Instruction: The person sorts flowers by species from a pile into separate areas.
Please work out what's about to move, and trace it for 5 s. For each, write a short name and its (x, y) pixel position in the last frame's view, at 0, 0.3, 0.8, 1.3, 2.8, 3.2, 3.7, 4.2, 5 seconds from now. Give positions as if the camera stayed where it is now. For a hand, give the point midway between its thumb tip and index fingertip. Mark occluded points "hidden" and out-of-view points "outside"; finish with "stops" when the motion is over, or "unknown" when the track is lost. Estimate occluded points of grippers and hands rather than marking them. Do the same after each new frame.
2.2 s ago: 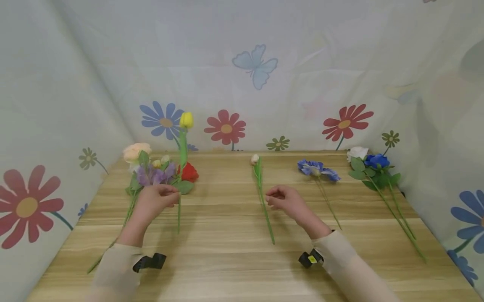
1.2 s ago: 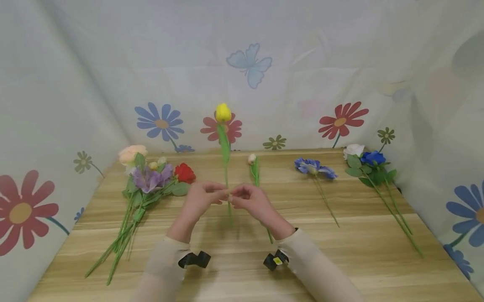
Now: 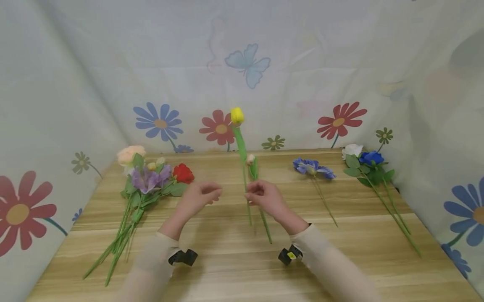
yellow tulip: (244, 158) (256, 168) (270, 181) (271, 188) (263, 191) stops
purple iris: (148, 182) (148, 182) (148, 182) (148, 182) (149, 179) (152, 172) (184, 154) (216, 154) (229, 150)
left hand: (217, 189) (197, 192) (160, 198) (132, 204) (131, 206) (139, 193) (180, 182) (210, 180) (221, 180)
right hand: (242, 192) (256, 197) (269, 206) (273, 210) (263, 213) (263, 203) (242, 189) (220, 195) (230, 193)

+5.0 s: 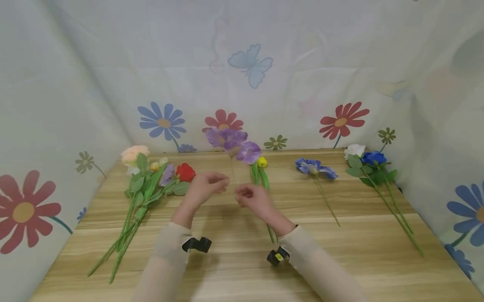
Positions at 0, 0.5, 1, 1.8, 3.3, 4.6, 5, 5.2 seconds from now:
purple iris: (232, 150) (289, 140) (324, 144) (319, 156) (315, 158) stops
peach rose: (134, 157) (134, 157) (134, 157) (134, 157) (129, 148) (195, 121) (214, 125) (221, 127)
left hand: (223, 179) (188, 193) (143, 201) (129, 210) (119, 198) (198, 175) (221, 175) (226, 176)
right hand: (233, 193) (282, 182) (313, 183) (318, 191) (317, 184) (242, 188) (227, 187) (225, 187)

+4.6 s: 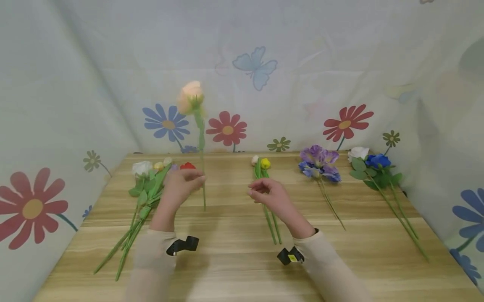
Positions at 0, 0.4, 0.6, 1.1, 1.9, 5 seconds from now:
peach rose: (199, 122) (218, 126) (224, 128) (232, 125) (343, 121) hidden
white rose: (141, 182) (141, 182) (141, 182) (141, 182) (141, 182) (131, 170)
left hand: (201, 175) (224, 176) (229, 177) (229, 176) (144, 194) (120, 200)
right hand: (245, 188) (229, 187) (228, 187) (239, 184) (343, 182) unknown

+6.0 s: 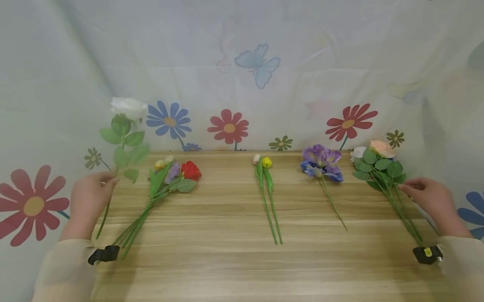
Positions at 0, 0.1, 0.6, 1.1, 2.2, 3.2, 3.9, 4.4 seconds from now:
white rose: (123, 147) (126, 146) (164, 137) (192, 140) (225, 144) (235, 145) (291, 128) (347, 134)
left hand: (117, 177) (119, 175) (159, 170) (189, 173) (222, 172) (227, 172) (181, 184) (144, 198)
right hand: (396, 184) (389, 180) (336, 174) (279, 185) (224, 202) (233, 200) (293, 184) (347, 184)

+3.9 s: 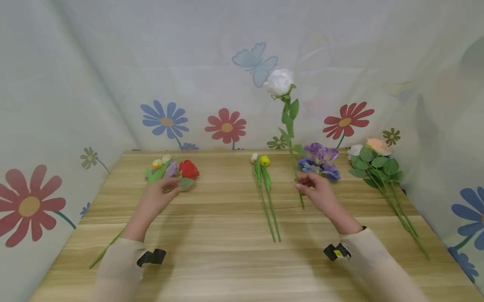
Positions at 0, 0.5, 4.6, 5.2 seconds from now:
white rose: (289, 126) (344, 132) (366, 172) (357, 174)
red rose: (183, 176) (183, 176) (173, 162) (197, 141)
left hand: (178, 183) (141, 197) (143, 200) (185, 188)
right hand: (291, 182) (344, 181) (382, 211) (330, 171)

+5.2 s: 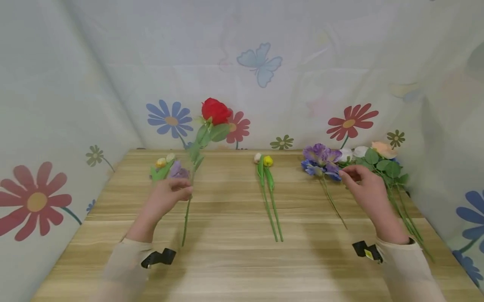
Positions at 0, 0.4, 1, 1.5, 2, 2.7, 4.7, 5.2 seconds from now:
red rose: (203, 141) (215, 138) (239, 140) (243, 142) (246, 143) (290, 131) hidden hidden
left hand: (189, 187) (208, 181) (234, 183) (242, 183) (244, 181) (216, 181) (147, 191) (145, 193)
right hand: (333, 171) (296, 172) (248, 189) (240, 191) (241, 189) (285, 181) unknown

